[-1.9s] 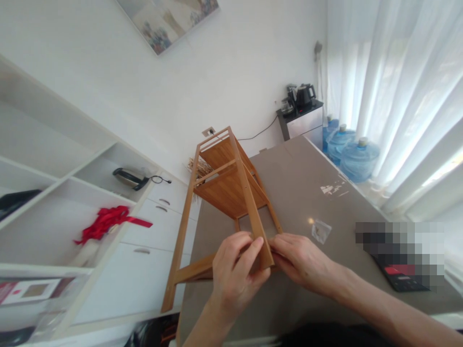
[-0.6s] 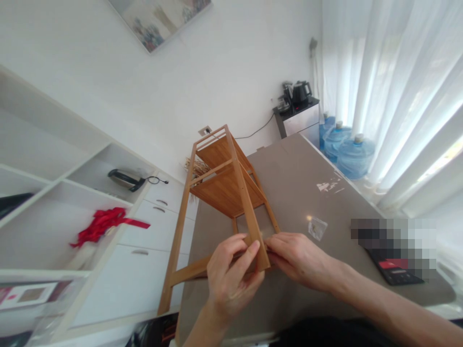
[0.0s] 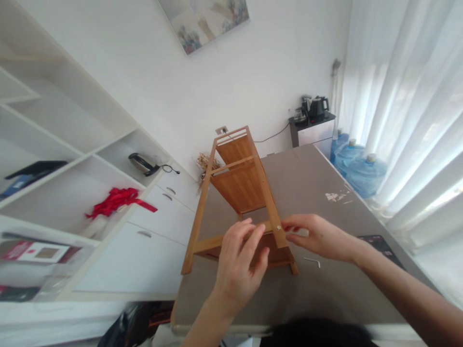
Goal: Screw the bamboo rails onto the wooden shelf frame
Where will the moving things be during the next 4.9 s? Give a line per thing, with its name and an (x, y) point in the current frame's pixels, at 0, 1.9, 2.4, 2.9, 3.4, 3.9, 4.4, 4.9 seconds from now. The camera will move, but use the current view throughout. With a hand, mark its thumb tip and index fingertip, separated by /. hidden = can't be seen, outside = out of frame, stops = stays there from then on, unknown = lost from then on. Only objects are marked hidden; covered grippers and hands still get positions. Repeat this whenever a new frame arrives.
small metal screw: hidden hidden hidden hidden hidden (313, 214) (179, 241) (154, 275)
left hand: (257, 250)/(262, 230) (188, 270)/(194, 263) (194, 256)/(199, 250) (194, 255)/(189, 242) (194, 254)/(186, 241) (194, 256)/(193, 245) (187, 264)/(189, 261) (173, 281)/(181, 276)

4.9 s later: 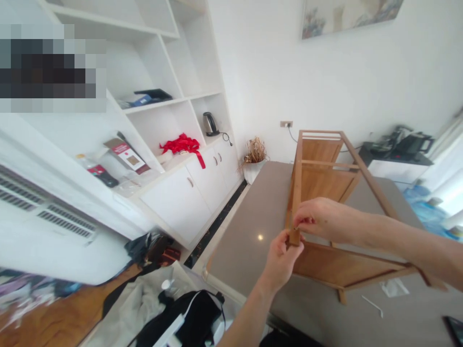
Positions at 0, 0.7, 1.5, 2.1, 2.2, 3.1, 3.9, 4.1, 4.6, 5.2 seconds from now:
left hand: (304, 242)/(304, 241) (297, 242)/(298, 243) (292, 242)/(300, 240) (290, 244)/(297, 241) (291, 245)/(297, 242) (289, 241)/(298, 241) stops
right hand: (302, 224)/(305, 236) (291, 225)/(297, 237) (302, 232)/(286, 228) (299, 234)/(289, 228) (300, 234)/(290, 229) (299, 236)/(285, 231) (309, 241)/(289, 229) stops

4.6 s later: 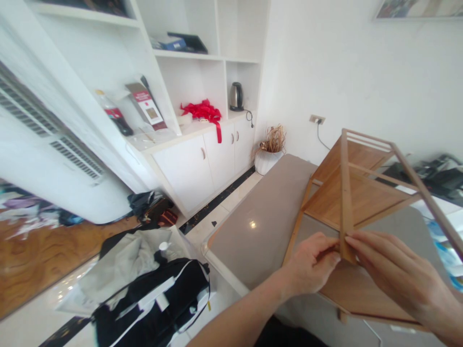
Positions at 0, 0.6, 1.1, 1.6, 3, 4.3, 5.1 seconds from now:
silver hex key: (373, 332) (373, 332) (373, 332) (373, 332) (373, 332) (369, 323) outside
left hand: (339, 257)/(352, 260) (340, 257)/(351, 258) (340, 254)/(353, 251) (340, 257)/(354, 253) (359, 235)/(360, 250) (414, 257)/(378, 242) outside
right hand: (372, 267)/(353, 245) (372, 266)/(352, 246) (370, 267)/(352, 245) (370, 266)/(351, 246) outside outside/(392, 342) outside

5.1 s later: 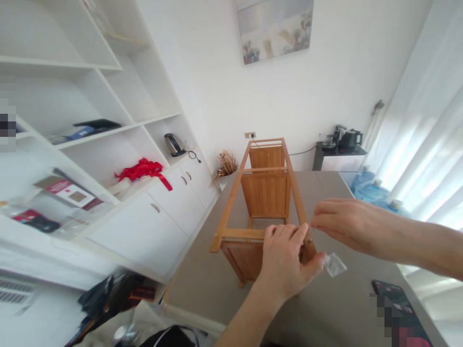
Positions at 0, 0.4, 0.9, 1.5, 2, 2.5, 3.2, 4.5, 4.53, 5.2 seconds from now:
left hand: (325, 258)/(311, 231) (326, 258)/(312, 233) (310, 238)/(315, 238) (316, 234)/(321, 240) (313, 240)/(312, 236) (318, 233)/(319, 241) (318, 234)/(318, 249) (319, 237)/(318, 249) stops
right hand: (324, 229)/(318, 238) (321, 230)/(328, 241) unknown

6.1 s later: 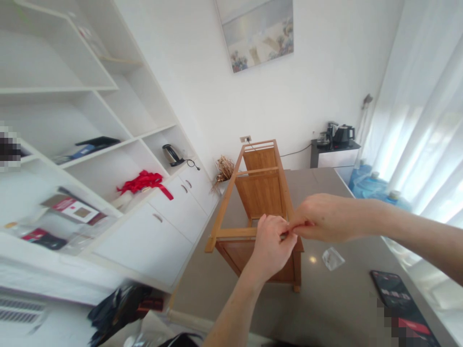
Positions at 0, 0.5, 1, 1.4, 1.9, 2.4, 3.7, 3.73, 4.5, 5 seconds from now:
silver hex key: hidden hidden (296, 222) (297, 222) (297, 221) (297, 221) hidden hidden (293, 231) (270, 217)
left hand: (293, 233)/(292, 244) (296, 230)/(297, 242) (300, 228)/(297, 244) (293, 231)/(296, 241) (294, 231)/(294, 240) (299, 228)/(297, 241) (286, 231)/(295, 237) (286, 231)/(294, 237) (287, 235)/(296, 240) (270, 250)/(280, 244)
right hand: (300, 229)/(314, 242) (292, 222)/(304, 229) (295, 212)/(306, 223) (296, 228)/(307, 242) (298, 222)/(303, 233) (300, 212)/(314, 223) (293, 229)/(295, 236) (293, 229)/(294, 236) (297, 230)/(296, 238) (274, 214)/(268, 218)

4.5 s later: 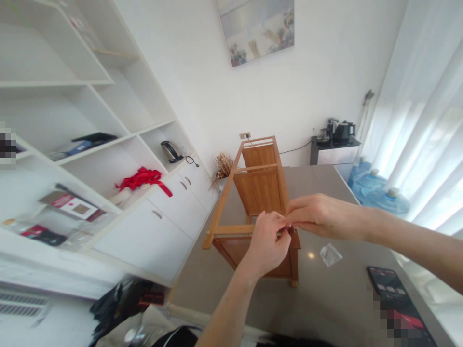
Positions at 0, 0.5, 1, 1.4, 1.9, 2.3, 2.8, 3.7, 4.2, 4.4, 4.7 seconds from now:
silver hex key: (291, 227) (267, 214) (181, 227) (179, 227) (177, 229) (171, 232) (172, 235) (182, 228) (186, 229) (184, 228) hidden
left hand: (285, 231)/(294, 237) (267, 246)/(278, 240) (190, 241)/(199, 235) (191, 242)/(203, 237) (186, 244)/(199, 234) (188, 244)/(201, 237) (183, 242)/(190, 228) (188, 233)/(193, 240) (188, 235)/(191, 240) (187, 232)/(191, 235) (188, 231)/(194, 234)
right hand: (295, 226)/(294, 234) (271, 210)/(266, 215) (181, 219)/(185, 223) (178, 222)/(183, 226) (177, 224)/(181, 227) (170, 229)/(177, 233) (169, 230)/(175, 236) (171, 228)/(168, 233) (181, 228)/(192, 233) (178, 228)/(188, 234) (171, 232)/(174, 237)

